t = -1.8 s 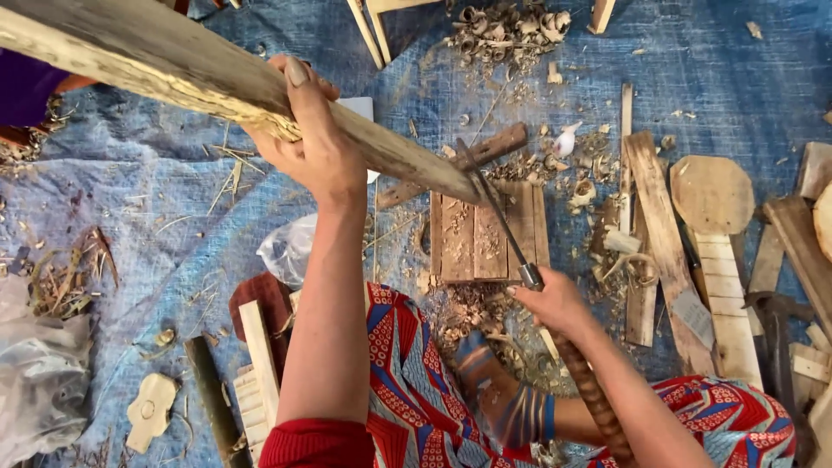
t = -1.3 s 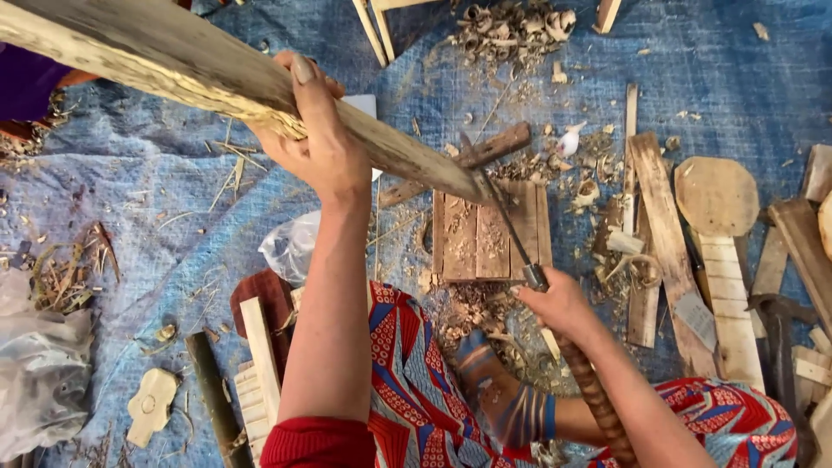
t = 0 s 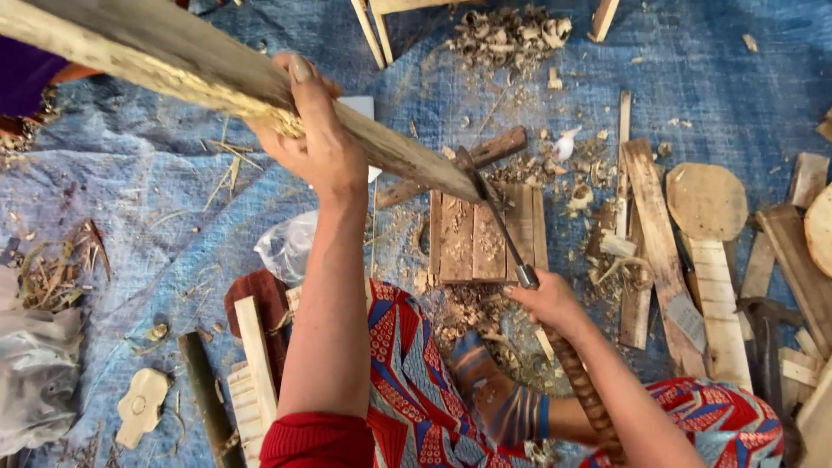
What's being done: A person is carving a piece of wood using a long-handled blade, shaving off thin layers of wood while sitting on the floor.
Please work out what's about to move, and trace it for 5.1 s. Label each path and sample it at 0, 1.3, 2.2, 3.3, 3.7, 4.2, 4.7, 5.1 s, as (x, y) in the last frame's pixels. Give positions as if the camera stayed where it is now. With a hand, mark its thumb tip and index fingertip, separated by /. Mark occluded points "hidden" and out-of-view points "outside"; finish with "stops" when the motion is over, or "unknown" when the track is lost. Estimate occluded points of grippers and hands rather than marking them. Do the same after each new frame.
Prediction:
long rough wooden plank: (260, 88) (261, 84) (260, 96) (281, 97) (272, 92) (271, 82) stops
long-handled hooked blade: (526, 276) (540, 268) (542, 273) (538, 246) (535, 264) (534, 266) (534, 261) (529, 268)
left hand: (294, 64)/(291, 52) (290, 61)/(281, 46) (285, 72)/(290, 59) (313, 75)/(318, 56) (296, 59)/(303, 48) (297, 53)/(304, 43) (304, 51)/(290, 35) (304, 54)/(293, 40)
right hand: (510, 288)/(523, 289) (517, 284)/(532, 286) (527, 287)/(537, 289) (525, 265)/(528, 262) (522, 283)/(531, 280) (518, 283)/(528, 281) (518, 284)/(530, 284) (514, 283)/(522, 285)

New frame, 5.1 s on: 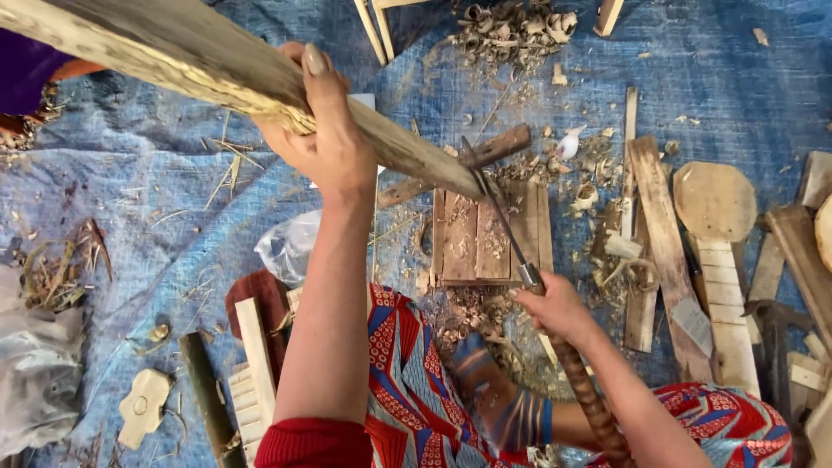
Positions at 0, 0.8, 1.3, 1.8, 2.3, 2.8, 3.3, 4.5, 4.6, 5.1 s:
long rough wooden plank: (270, 86) (278, 81) (277, 74) (279, 72) (273, 77) (272, 77) (274, 81) (395, 85) (400, 85) (379, 84)
long-handled hooked blade: (532, 277) (534, 273) (533, 271) (531, 271) (532, 271) (532, 271) (531, 279) (536, 283) (540, 285) (511, 280)
left hand: (311, 60)/(299, 46) (309, 60)/(299, 44) (309, 54)/(297, 38) (312, 54)/(296, 36) (310, 58)/(296, 47) (311, 56)/(303, 51) (315, 59)/(287, 44) (362, 27)/(378, 40) (364, 24)/(378, 31) (350, 22)/(360, 29)
right hand: (516, 291)/(524, 293) (518, 291)/(526, 293) (518, 292)/(527, 292) (517, 293)/(525, 292) (518, 293)/(531, 295) (521, 294)/(528, 292) (518, 298)/(524, 295) (526, 320)/(536, 317) (527, 321)/(537, 319) (504, 319)/(510, 313)

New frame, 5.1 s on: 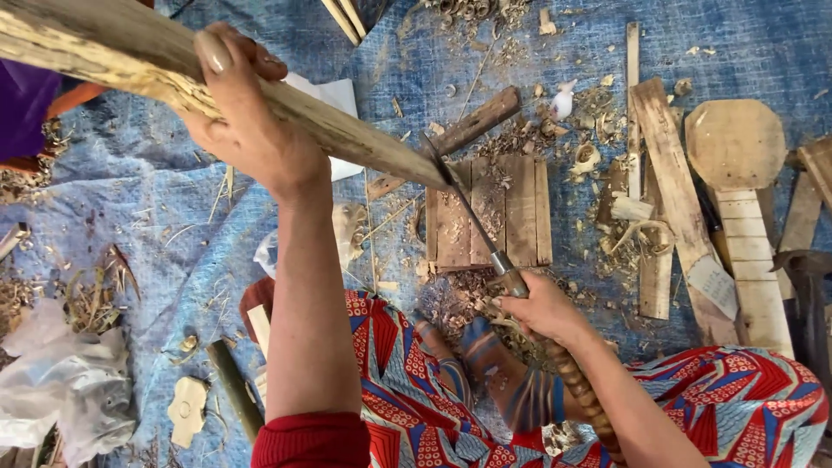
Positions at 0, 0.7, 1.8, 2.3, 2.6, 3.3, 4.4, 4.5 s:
long rough wooden plank: (276, 107) (342, 106) (317, 102) (323, 101) (317, 96) (322, 97) (306, 104) (307, 106)
long-handled hooked blade: (503, 264) (526, 265) (524, 267) (529, 259) (524, 261) (527, 265) (519, 257) (520, 258)
left hand: (216, 50)/(241, 51) (298, 41)/(277, 4) (247, 35)/(263, 15) (243, 34)/(250, 16) (239, 26)/(251, 16) (251, 32)/(252, 3) (244, 37)/(267, 41) (246, 42)/(266, 42)
right hand: (500, 305)/(506, 298) (522, 303)/(532, 298) (520, 301)/(528, 300) (523, 307)/(534, 302) (516, 302)/(523, 299) (527, 304)/(528, 295) (514, 299)/(519, 292) (516, 300)/(520, 293)

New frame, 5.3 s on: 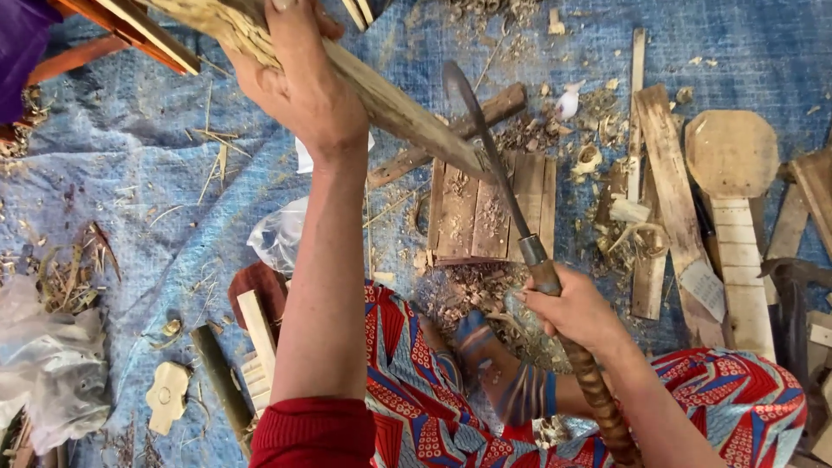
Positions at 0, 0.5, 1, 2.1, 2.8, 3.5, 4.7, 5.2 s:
long rough wooden plank: (345, 72) (334, 87) (342, 84) (342, 80) (344, 82) (350, 96) stops
left hand: (277, 4)/(300, 6) (280, 24)/(280, 7) (281, 11)/outside (284, 13)/outside (278, 12)/outside (284, 20)/outside (279, 13)/outside (279, 13)/outside

